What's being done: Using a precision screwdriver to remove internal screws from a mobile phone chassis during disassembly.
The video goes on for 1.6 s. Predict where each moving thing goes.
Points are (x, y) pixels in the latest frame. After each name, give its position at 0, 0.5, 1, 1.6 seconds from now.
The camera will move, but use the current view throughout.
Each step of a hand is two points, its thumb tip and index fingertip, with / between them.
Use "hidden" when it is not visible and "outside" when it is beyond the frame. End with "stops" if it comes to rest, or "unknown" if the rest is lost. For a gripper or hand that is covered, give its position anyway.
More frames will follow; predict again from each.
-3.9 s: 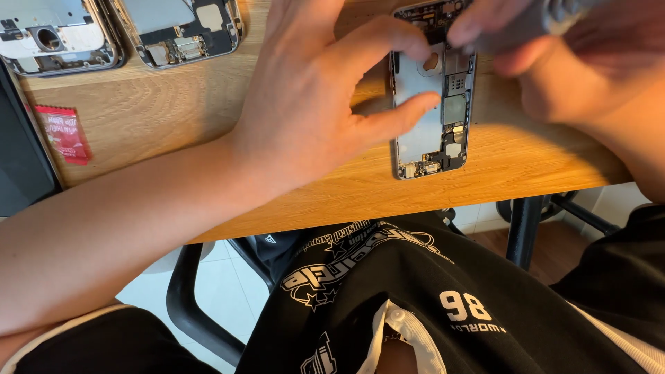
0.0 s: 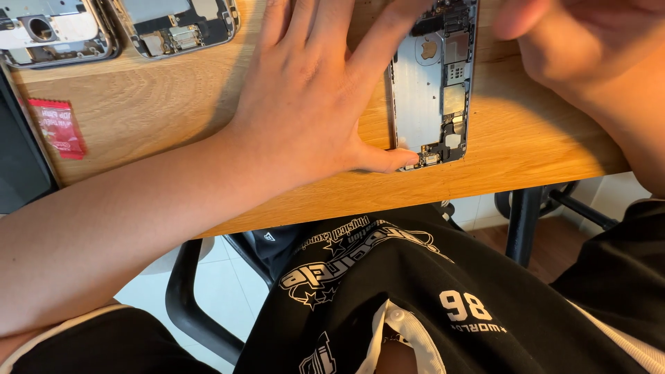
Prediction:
silver precision screwdriver: hidden (480, 44) (478, 51) (494, 37)
left hand: (413, 157)/outside (412, 155)/outside (416, 156)/outside (424, 94)/(421, 81)

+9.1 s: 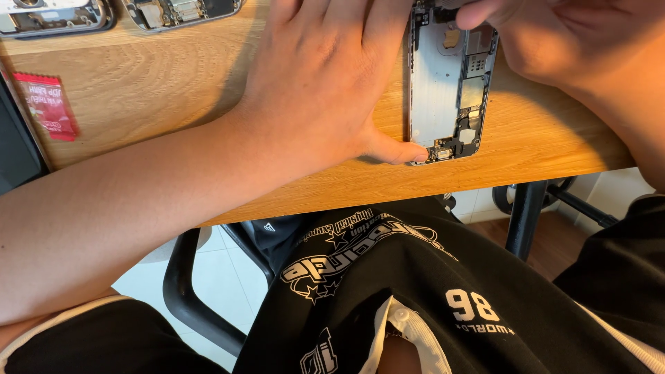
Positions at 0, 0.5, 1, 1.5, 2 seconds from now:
silver precision screwdriver: hidden (554, 5) (568, 30) stops
left hand: (416, 160)/outside (448, 53)/(426, 25) (443, 52)/(431, 44) (439, 46)/(433, 46) (448, 51)/(430, 52)

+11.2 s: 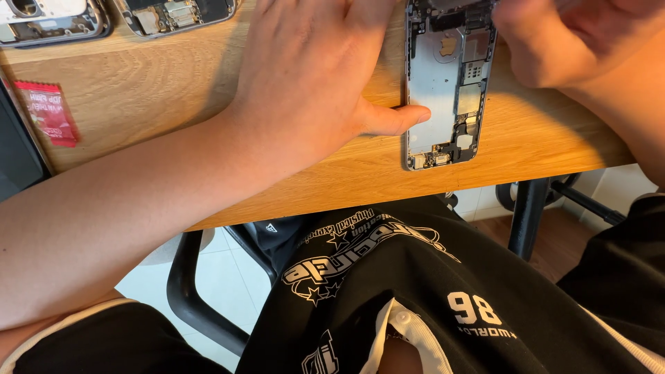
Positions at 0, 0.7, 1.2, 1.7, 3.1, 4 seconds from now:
silver precision screwdriver: hidden hidden (502, 24) (495, 25) (551, 38) (561, 31)
left hand: (426, 117)/outside (425, 118)/outside (418, 108)/outside (414, 100)/outside (446, 67)/(439, 68) (449, 69)/(443, 69)

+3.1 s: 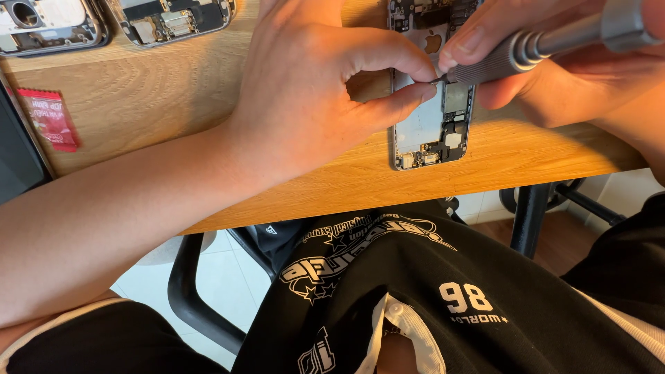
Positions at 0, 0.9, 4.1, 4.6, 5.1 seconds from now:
silver precision screwdriver: (530, 49) (538, 43) hidden (481, 22) (495, 17)
right hand: (478, 77)/(486, 82) (485, 77)/(478, 57) unknown

